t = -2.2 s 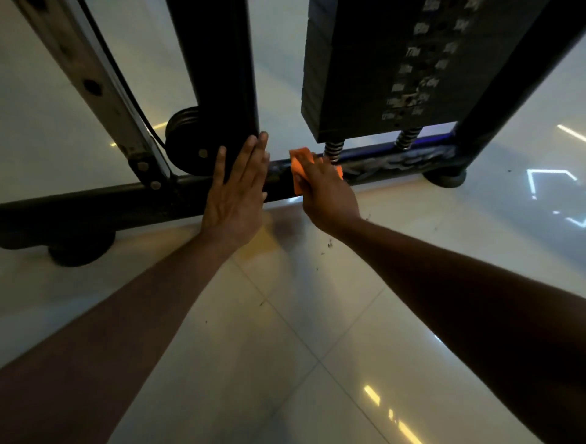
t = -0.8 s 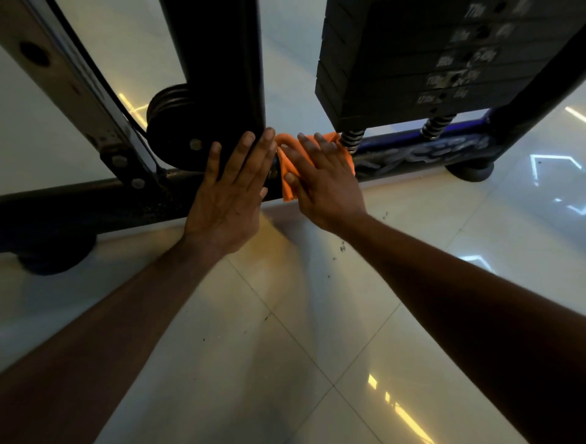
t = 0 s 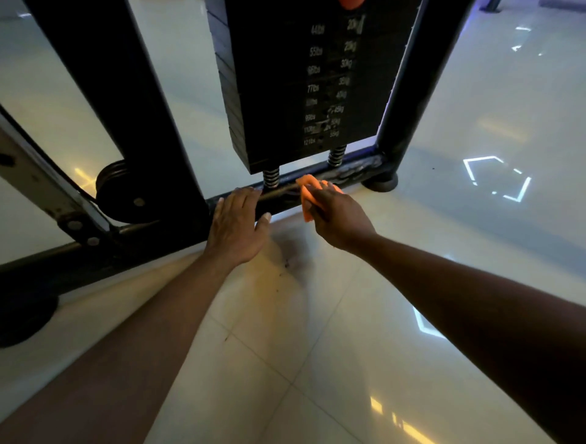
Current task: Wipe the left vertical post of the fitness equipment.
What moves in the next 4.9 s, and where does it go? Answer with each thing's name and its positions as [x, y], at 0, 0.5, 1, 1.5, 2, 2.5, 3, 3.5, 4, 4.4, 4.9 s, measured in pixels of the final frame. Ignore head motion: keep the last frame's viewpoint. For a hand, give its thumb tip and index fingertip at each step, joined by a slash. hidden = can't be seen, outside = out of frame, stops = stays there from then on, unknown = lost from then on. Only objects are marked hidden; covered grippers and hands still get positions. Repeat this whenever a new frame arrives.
orange cleaning cloth: [315, 193] [301, 187] [315, 179] [309, 180] [300, 184] [317, 179] [368, 166] [362, 167] [375, 159] [377, 158] [362, 160]
left hand: [266, 214]/[257, 190] [268, 192]/[261, 181] [265, 195]/[258, 179] [271, 196]/[259, 179] [269, 196]/[258, 179] [277, 214]/[261, 183] [329, 196]/[324, 172] [330, 174]/[318, 157] [336, 179]/[323, 157] stops
right hand: [310, 207]/[304, 182] [285, 204]/[291, 173] [302, 188]/[308, 163] [288, 190]/[293, 166] [284, 200]/[287, 172] [312, 199]/[304, 171] [357, 172]/[361, 151] [347, 180]/[353, 154] [365, 169]/[368, 144] [368, 164]/[372, 141] [348, 170]/[351, 148]

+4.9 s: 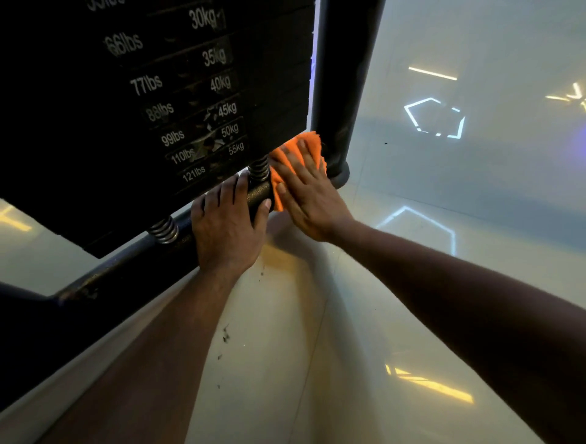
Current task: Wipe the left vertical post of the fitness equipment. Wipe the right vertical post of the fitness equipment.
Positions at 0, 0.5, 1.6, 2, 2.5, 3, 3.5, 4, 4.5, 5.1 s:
orange cleaning cloth: [297, 165] [304, 162] outside hidden hidden hidden hidden hidden hidden hidden
left hand: [264, 201]/[240, 173] [262, 200]/[239, 173] outside unknown
right hand: [280, 184]/[277, 150] [296, 183]/[291, 146] outside/[348, 436] unknown

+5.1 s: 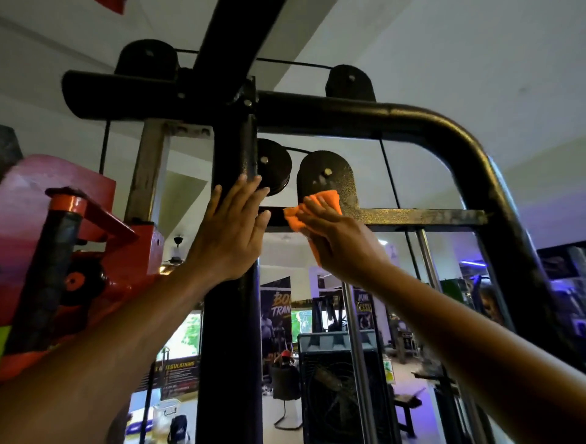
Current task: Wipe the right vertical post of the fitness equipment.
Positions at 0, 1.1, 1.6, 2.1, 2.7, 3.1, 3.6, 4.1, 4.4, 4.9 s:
orange cleaning cloth: [314, 216] [352, 197] [344, 173] [335, 186] [337, 196] [352, 223] [383, 225] [408, 222] [422, 224] [451, 224]
left hand: [264, 210]/[265, 185] [300, 198]/[303, 167] [290, 184]/[287, 157] [294, 198]/[292, 163] [301, 206]/[297, 169] [301, 205]/[300, 171] [339, 223]/[341, 192] [357, 224]/[354, 192] [379, 228]/[373, 196] [421, 232]/[413, 199]
right hand: [308, 231]/[298, 207] [324, 200]/[329, 164] [317, 171]/[325, 141] [311, 189]/[316, 155] [324, 204]/[323, 170] [335, 236]/[336, 201] [356, 232]/[359, 199] [392, 221]/[388, 199] [398, 223]/[393, 198] [438, 228]/[436, 201]

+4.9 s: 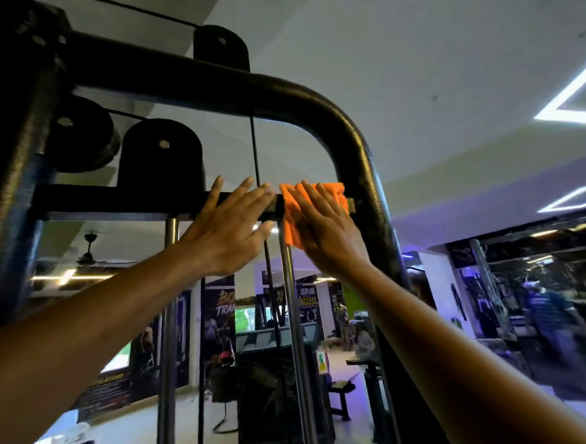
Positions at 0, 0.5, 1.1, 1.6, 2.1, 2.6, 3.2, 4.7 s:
orange cleaning cloth: [313, 211] [343, 205] [406, 190] [372, 187] [372, 189] [368, 179] [368, 175] [399, 291]
left hand: [271, 218]/[272, 181] [299, 213]/[293, 184] [358, 190]/[355, 169] [352, 153]/[339, 159] [342, 134]/[354, 158] [347, 139]/[359, 159] [352, 161]/[359, 164] [368, 225]/[366, 231]
right hand: [297, 214]/[300, 184] [334, 217]/[327, 190] [396, 184]/[385, 179] [363, 193]/[376, 166] [367, 190]/[378, 161] [363, 176]/[374, 151] [361, 175]/[371, 147] [386, 297]/[397, 258]

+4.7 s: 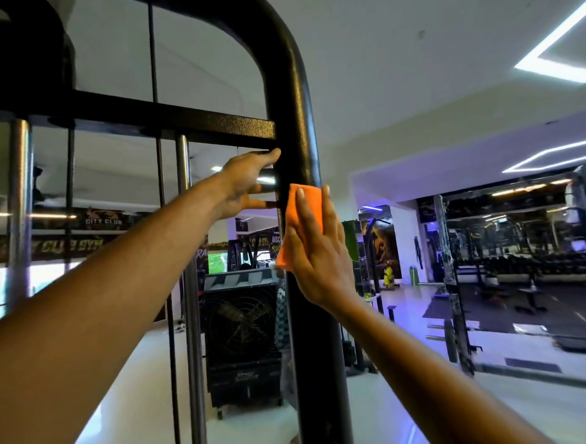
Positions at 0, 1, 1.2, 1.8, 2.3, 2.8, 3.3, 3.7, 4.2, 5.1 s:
orange cleaning cloth: [303, 222] [304, 208] [310, 263] [313, 303] [314, 320] [316, 326] [316, 352] [321, 404] [326, 437] outside
left hand: [282, 152]/[286, 161] [289, 189]/[288, 177] [287, 200]/[280, 185] [281, 222]/[283, 198] [292, 242]/[282, 215] [291, 257]/[286, 231] [296, 282]/[297, 262] [299, 321]/[299, 301] [300, 357]/[300, 334] [302, 421]/[307, 404]
right hand: [290, 228]/[305, 189] [290, 212]/[305, 174] [294, 273]/[309, 232] [297, 307]/[309, 267] [299, 322]/[315, 281] [308, 326]/[319, 287] [308, 351]/[322, 310] [312, 408]/[327, 360] [313, 443]/[331, 394] outside

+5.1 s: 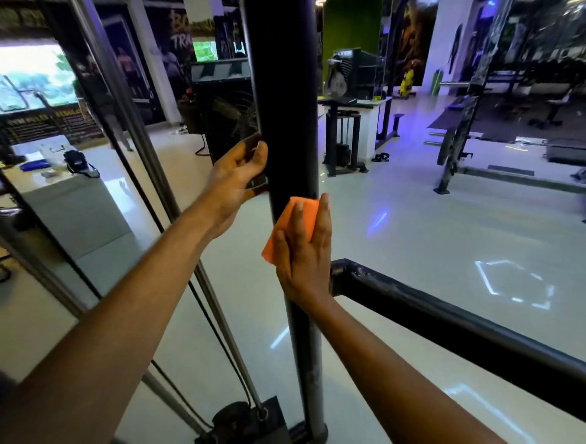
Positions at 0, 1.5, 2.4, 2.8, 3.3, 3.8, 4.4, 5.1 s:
orange cleaning cloth: [295, 228] [307, 284] [311, 313] [309, 340] [307, 354] [309, 367] [312, 384] [311, 391]
left hand: [264, 147]/[273, 139] [284, 259]/[281, 243] [286, 298]/[286, 286] [289, 314]/[292, 303] [292, 332]/[301, 326] [294, 352]/[296, 335] [301, 363]/[295, 341] [298, 372]/[295, 354]
right hand: [280, 233]/[304, 200] [296, 288]/[323, 260] [294, 321]/[318, 300] [298, 348]/[316, 327] [300, 357]/[316, 339] [300, 371]/[315, 355] [303, 389]/[316, 374] [305, 393]/[321, 379]

